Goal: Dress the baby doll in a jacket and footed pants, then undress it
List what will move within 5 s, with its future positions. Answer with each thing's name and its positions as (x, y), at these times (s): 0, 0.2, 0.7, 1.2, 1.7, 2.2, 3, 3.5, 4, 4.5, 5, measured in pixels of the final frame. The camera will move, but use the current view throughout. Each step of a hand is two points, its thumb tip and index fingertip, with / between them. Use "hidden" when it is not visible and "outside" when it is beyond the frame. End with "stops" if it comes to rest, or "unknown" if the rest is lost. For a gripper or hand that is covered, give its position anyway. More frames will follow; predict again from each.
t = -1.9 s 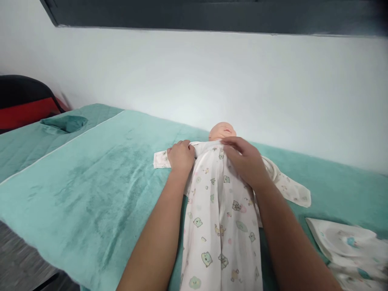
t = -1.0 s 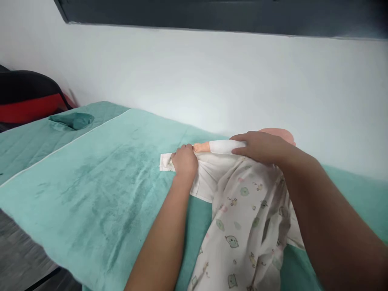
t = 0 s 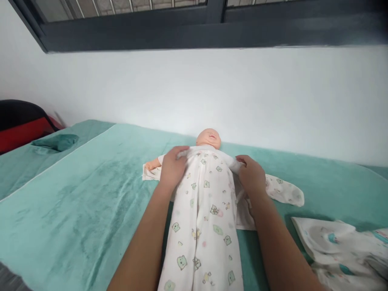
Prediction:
baby doll: (206, 166) (204, 165) (200, 162) (193, 163) (198, 164) (203, 162) stops
white pants with green and pink print: (203, 226) (203, 226) (203, 226) (203, 226) (196, 229) (196, 238) (202, 258) (200, 263) (201, 289) outside outside
left hand: (181, 159)/(189, 150) (220, 166)/(223, 163) (232, 164)/(232, 161) (222, 158)/(220, 156) (192, 159)/(190, 157) (189, 159)/(176, 175) (180, 226)/(178, 197) (175, 230)/(169, 224) (171, 288)/(167, 264) outside unknown
right hand: (244, 166)/(236, 158) (240, 161)/(234, 158) (246, 167)/(239, 155) (266, 154)/(261, 146) (207, 167)/(211, 162) (211, 166)/(227, 177) (215, 212)/(220, 205) (215, 229)/(223, 232) (222, 284)/(227, 276) outside unknown

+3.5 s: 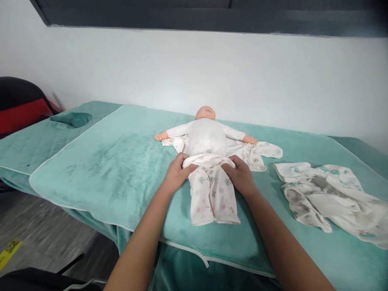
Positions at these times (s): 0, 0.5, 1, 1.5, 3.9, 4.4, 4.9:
baby doll: (206, 137) (206, 137) (206, 137) (206, 137) (205, 142) (186, 128) (151, 130)
white pants with green and pink print: (212, 188) (214, 197) (215, 217) outside hidden hidden hidden
left hand: (196, 165)/(190, 165) (198, 190)/(192, 184) (201, 232)/(203, 197) outside (196, 154)/(191, 151) (176, 125)/(178, 127) (136, 138)/(134, 132)
right hand: (222, 164)/(226, 168) (228, 185)/(230, 187) (232, 234)/(234, 223) outside (222, 131)/(228, 123) (189, 105)/(200, 105) (185, 117)/(188, 128)

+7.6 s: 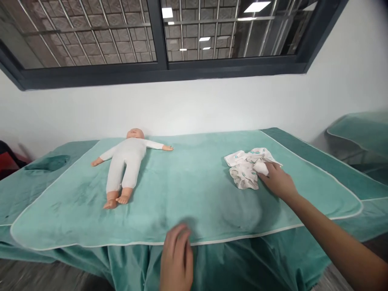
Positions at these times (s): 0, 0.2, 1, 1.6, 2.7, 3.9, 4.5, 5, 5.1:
white jacket with teal print: (243, 170) (243, 170) (192, 183) (188, 185) (190, 187) (184, 187) (186, 176) (193, 182) (192, 187)
white footed pants with teal print: (265, 162) (277, 161) (254, 160) stops
left hand: (187, 234)/(194, 222) (192, 198)/(196, 191) (179, 181)/(177, 171) (167, 179)/(170, 172) (184, 179)/(187, 173) (157, 169)/(163, 163) (142, 167)/(142, 160) (157, 165)/(155, 160) (166, 172)/(168, 165)
right hand: (259, 172)/(263, 165) (278, 168)/(283, 165) (214, 173)/(216, 164) (198, 182)/(199, 174) (195, 178)/(194, 174) (198, 173)/(198, 170) (215, 161)/(209, 161) (216, 151)/(214, 149) (205, 161)/(200, 157)

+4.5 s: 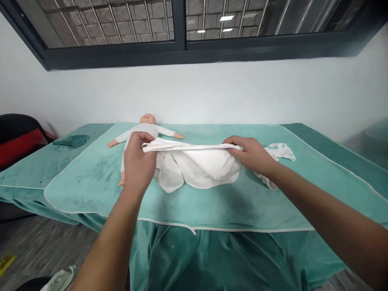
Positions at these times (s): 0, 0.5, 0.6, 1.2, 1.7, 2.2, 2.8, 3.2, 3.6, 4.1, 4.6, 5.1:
white jacket with teal print: (195, 164) (200, 170) (198, 175) (198, 159) (200, 157) (203, 160) (206, 154) (205, 158) (204, 158) (204, 158) (201, 156) (201, 156)
left hand: (155, 148)/(155, 141) (168, 150)/(165, 145) (176, 157)/(178, 151) (185, 150)/(186, 140) (192, 147)/(188, 143) unknown
right hand: (230, 150)/(222, 149) (230, 141)/(227, 139) (216, 151)/(211, 146) (210, 151)/(210, 139) (211, 148)/(206, 144) (234, 152)/(234, 152) (240, 139)/(242, 142) (245, 134)/(247, 133) (235, 143)/(237, 139) (244, 142)/(243, 137) (202, 158)/(200, 150) (206, 168)/(202, 161)

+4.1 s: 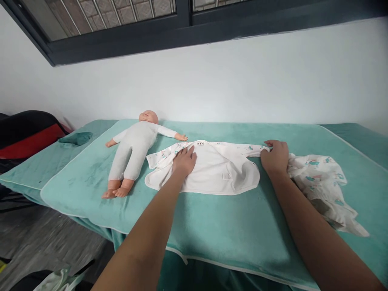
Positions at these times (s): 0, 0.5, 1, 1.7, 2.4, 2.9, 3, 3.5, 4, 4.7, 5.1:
white jacket with teal print: (207, 168) (203, 167) (203, 167) (204, 169) (203, 171) (203, 170) (203, 170) (203, 170) (195, 171) stops
left hand: (194, 153)/(193, 146) (194, 154)/(193, 146) (194, 154)/(193, 147) (194, 154)/(193, 148) (193, 154)/(194, 148) (193, 159)/(196, 153) (194, 165)/(197, 159) (191, 173)/(196, 167) (159, 165)/(159, 156) (158, 168)/(162, 162) (157, 167)/(153, 158)
right hand: (265, 150)/(264, 143) (203, 170)/(203, 158) (207, 184)/(204, 174) (224, 197)/(223, 199) (197, 157)/(201, 149) (198, 157)/(204, 149) (198, 158)/(204, 148) (199, 159)/(202, 151) (199, 160)/(199, 154) stops

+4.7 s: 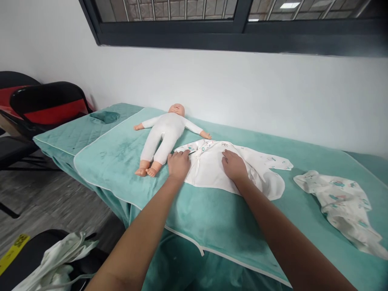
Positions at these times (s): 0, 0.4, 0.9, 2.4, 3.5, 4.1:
white jacket with teal print: (218, 168) (220, 168) (220, 168) (227, 169) stops
left hand: (186, 157)/(189, 152) (184, 155)/(180, 147) (185, 156)/(183, 149) (185, 155)/(188, 152) stops
right hand: (225, 158)/(222, 153) (225, 158)/(223, 153) (220, 159)/(221, 152) (199, 186)/(198, 189) (190, 196)/(192, 180) (226, 155)/(227, 149)

